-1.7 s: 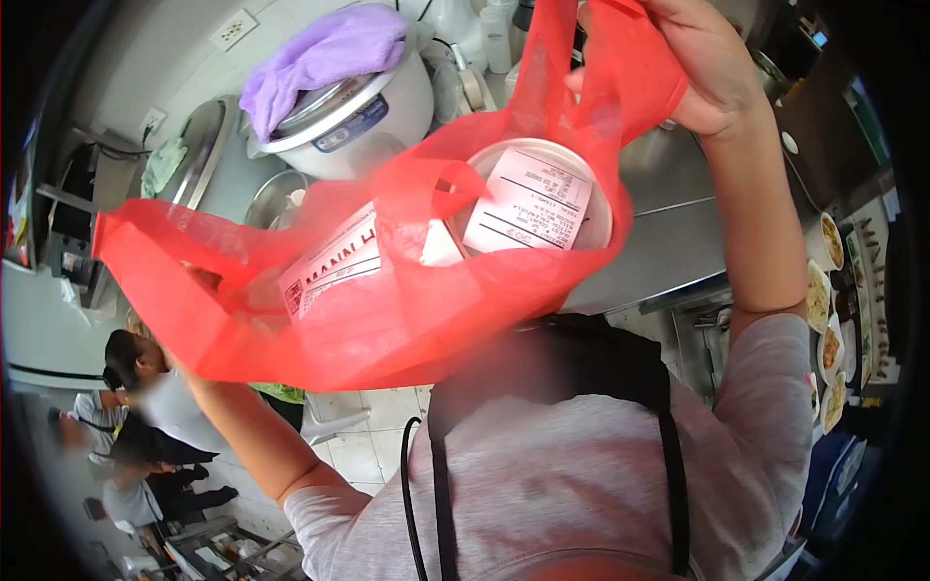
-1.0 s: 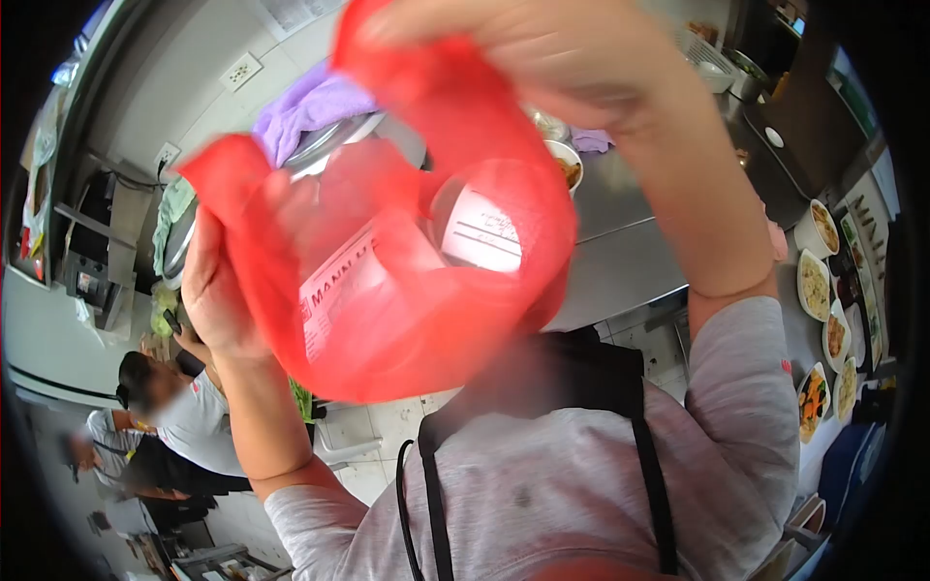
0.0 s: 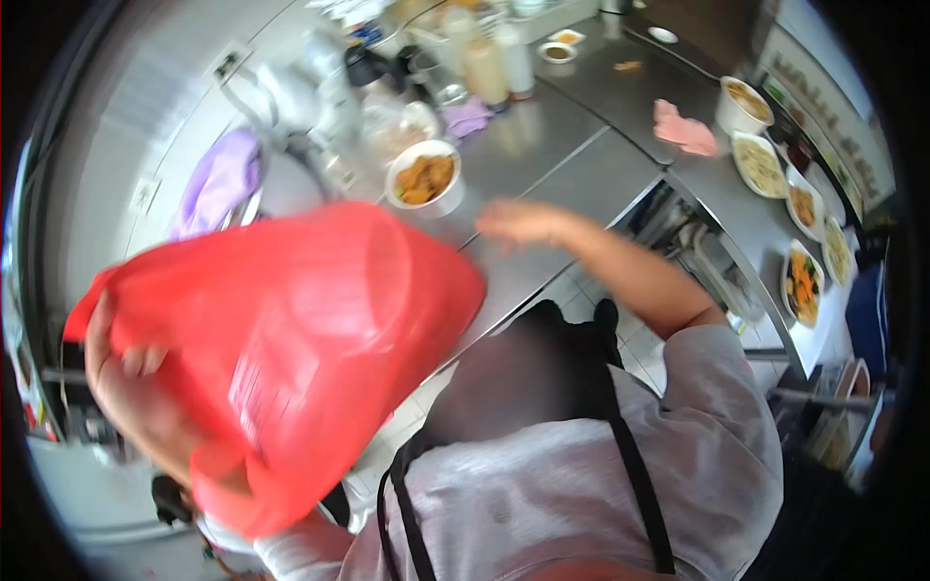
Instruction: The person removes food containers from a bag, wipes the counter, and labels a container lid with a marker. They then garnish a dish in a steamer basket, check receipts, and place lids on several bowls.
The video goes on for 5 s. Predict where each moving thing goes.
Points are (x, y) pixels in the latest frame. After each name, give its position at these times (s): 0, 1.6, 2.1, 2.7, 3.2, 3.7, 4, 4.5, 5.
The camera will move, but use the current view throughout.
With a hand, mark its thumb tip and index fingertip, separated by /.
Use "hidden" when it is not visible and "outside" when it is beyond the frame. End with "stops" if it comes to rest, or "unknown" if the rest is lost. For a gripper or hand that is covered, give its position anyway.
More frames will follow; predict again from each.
red takeout bag with containers: (283, 349) hidden hidden outside stops
white paper bowl of glazed food: (426, 180) (426, 180) (426, 180) (426, 180) (426, 180) (423, 175) (396, 234) (350, 313) (360, 306)
pink cleaning cloth: (683, 129) (683, 129) (683, 129) (683, 129) (683, 129) (683, 129) (683, 129) (683, 129) (668, 118)
small white sauce dish: (663, 35) (663, 35) (663, 35) (620, 27) (585, 27) stops
wooden clothespin: (626, 65) (626, 65) (626, 65) (626, 65) (626, 65) (596, 76) (516, 127) (502, 145) (502, 145)

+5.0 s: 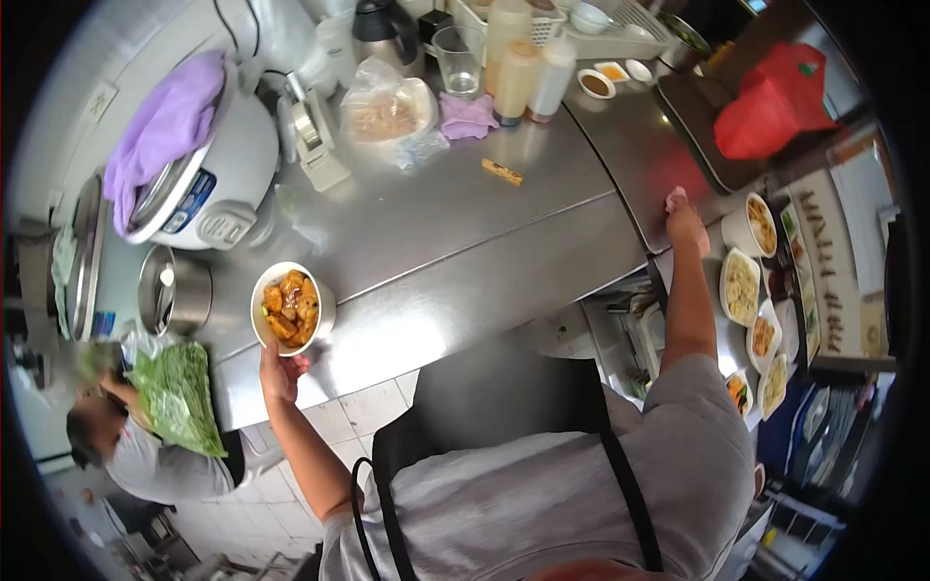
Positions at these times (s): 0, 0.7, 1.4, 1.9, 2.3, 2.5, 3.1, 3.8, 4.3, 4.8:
white paper bowl of glazed food: (291, 308) (287, 314) (272, 296) (306, 280) (335, 278) (335, 278) (351, 277) (383, 278) stops
pink cleaning cloth: (680, 208) (418, 181) (480, 212) (431, 335) (500, 256) (496, 257) (496, 257) (495, 242) (381, 240) (364, 235)
left hand: (270, 339)/(284, 337) (263, 344)/(282, 341) (246, 318)/(265, 323) (288, 311)/(294, 309) (284, 272)/(284, 263) (293, 248)/(308, 244) (312, 278)/(329, 266) (342, 243)/(350, 239) (344, 245)/(352, 241) (347, 246)/(353, 247)
right hand: (673, 208)/(675, 200) (402, 196)/(402, 158) (487, 200)/(486, 183) (432, 329)/(424, 322) (477, 232)/(477, 217) (397, 260)/(398, 251) (368, 228)/(368, 231) (524, 228)/(530, 225) (387, 234)/(391, 229) (370, 220)/(367, 218)

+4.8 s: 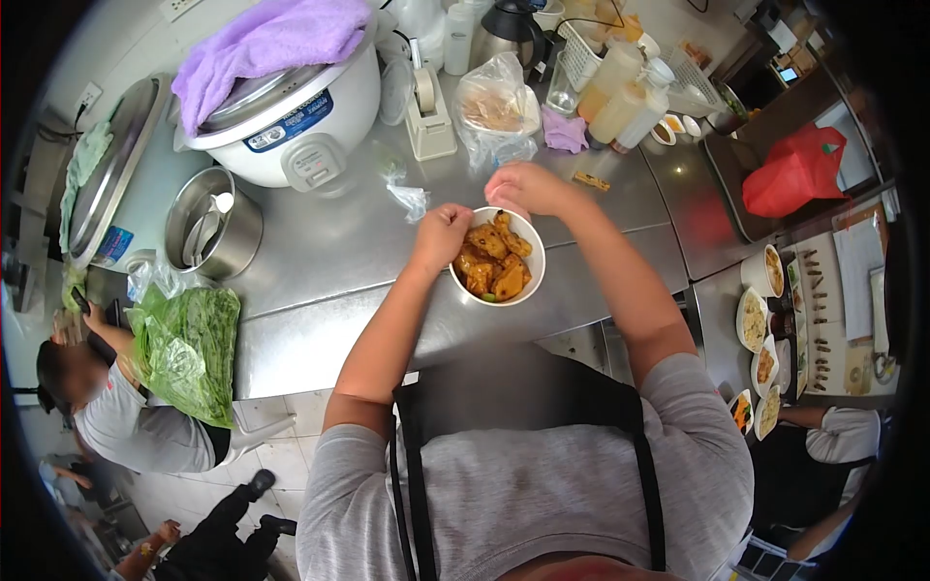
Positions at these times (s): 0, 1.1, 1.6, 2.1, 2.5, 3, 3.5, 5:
white paper bowl of glazed food: (494, 257) (496, 250) (498, 260) (485, 231) (486, 233) (506, 236) (515, 250) (452, 210)
pink cleaning cloth: (509, 203) (543, 223) (538, 227) (556, 219) (557, 215) (575, 205) hidden (524, 237)
left hand: (468, 213)/(468, 218) (455, 216)/(454, 222) (506, 208)/(502, 205) (475, 192)/(463, 184) (449, 207)/(443, 248) (479, 212)/(481, 228) (500, 223)/(495, 232) (405, 220)/(460, 215)
right hand: (500, 194)/(494, 192) (551, 202)/(540, 195) (541, 219)/(529, 218) (571, 189)/(563, 181) (571, 211)/(573, 206) (567, 183)/(563, 181) (501, 203)/(498, 198) (468, 259)/(467, 256)

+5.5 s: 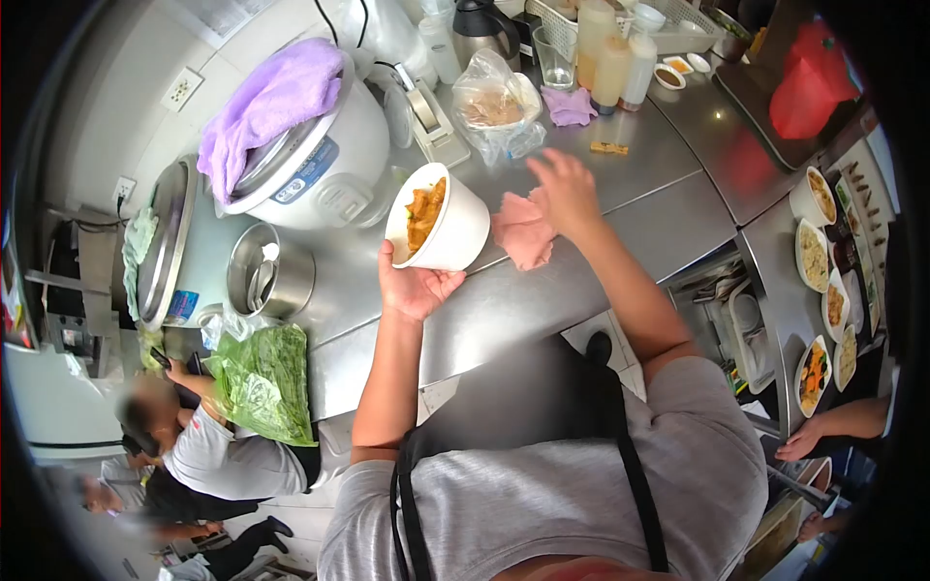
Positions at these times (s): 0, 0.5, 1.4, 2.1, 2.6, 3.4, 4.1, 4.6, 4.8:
white paper bowl of glazed food: (436, 219) (464, 210) (474, 236) (430, 236) (421, 272) stops
pink cleaning cloth: (523, 229) (505, 221) (521, 276) (491, 262) (543, 208) stops
left hand: (387, 238)/(436, 224) (421, 227)/(465, 212) (423, 242)/(460, 234) (387, 247)/(421, 233) (386, 287)/(405, 277) (295, 230)/(256, 263) outside unknown
right hand: (532, 194)/(527, 174) (511, 238)/(520, 201) (542, 207)/(499, 206) (490, 200)/(472, 212) (551, 179)/(550, 161) unknown

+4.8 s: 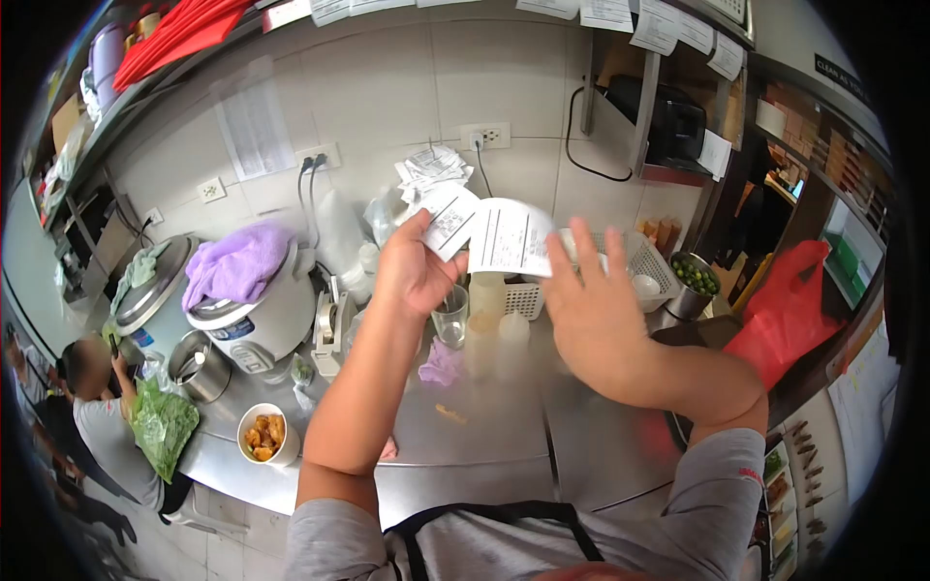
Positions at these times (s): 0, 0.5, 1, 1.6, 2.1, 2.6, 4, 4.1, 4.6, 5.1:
white printed order slip: (511, 237) (436, 249) outside outside hidden hidden hidden hidden hidden hidden
white printed order slip: (448, 221) (375, 192) (322, 214) (299, 247) (251, 329) (171, 548) hidden hidden hidden hidden
left hand: (415, 202)/(454, 195) (356, 197)/(382, 179) (304, 216)/(325, 198) (284, 251)/(304, 237) (257, 359)/(267, 343) (184, 565)/(177, 552) unknown
right hand: (568, 311)/(553, 269) (468, 258)/(457, 240) outside outside (360, 126)/(367, 131) (167, 539)/(172, 534) unknown

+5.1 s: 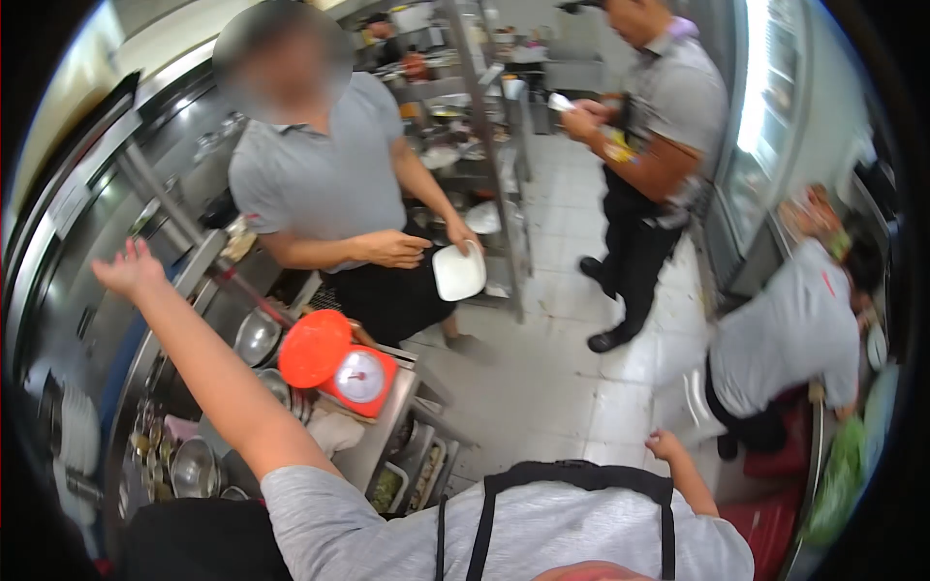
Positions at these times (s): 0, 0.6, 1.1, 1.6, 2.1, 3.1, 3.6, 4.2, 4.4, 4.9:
left hand: (96, 258)/(108, 263) (793, 511)/(785, 512) unknown
right hand: (648, 445)/(654, 437) outside unknown

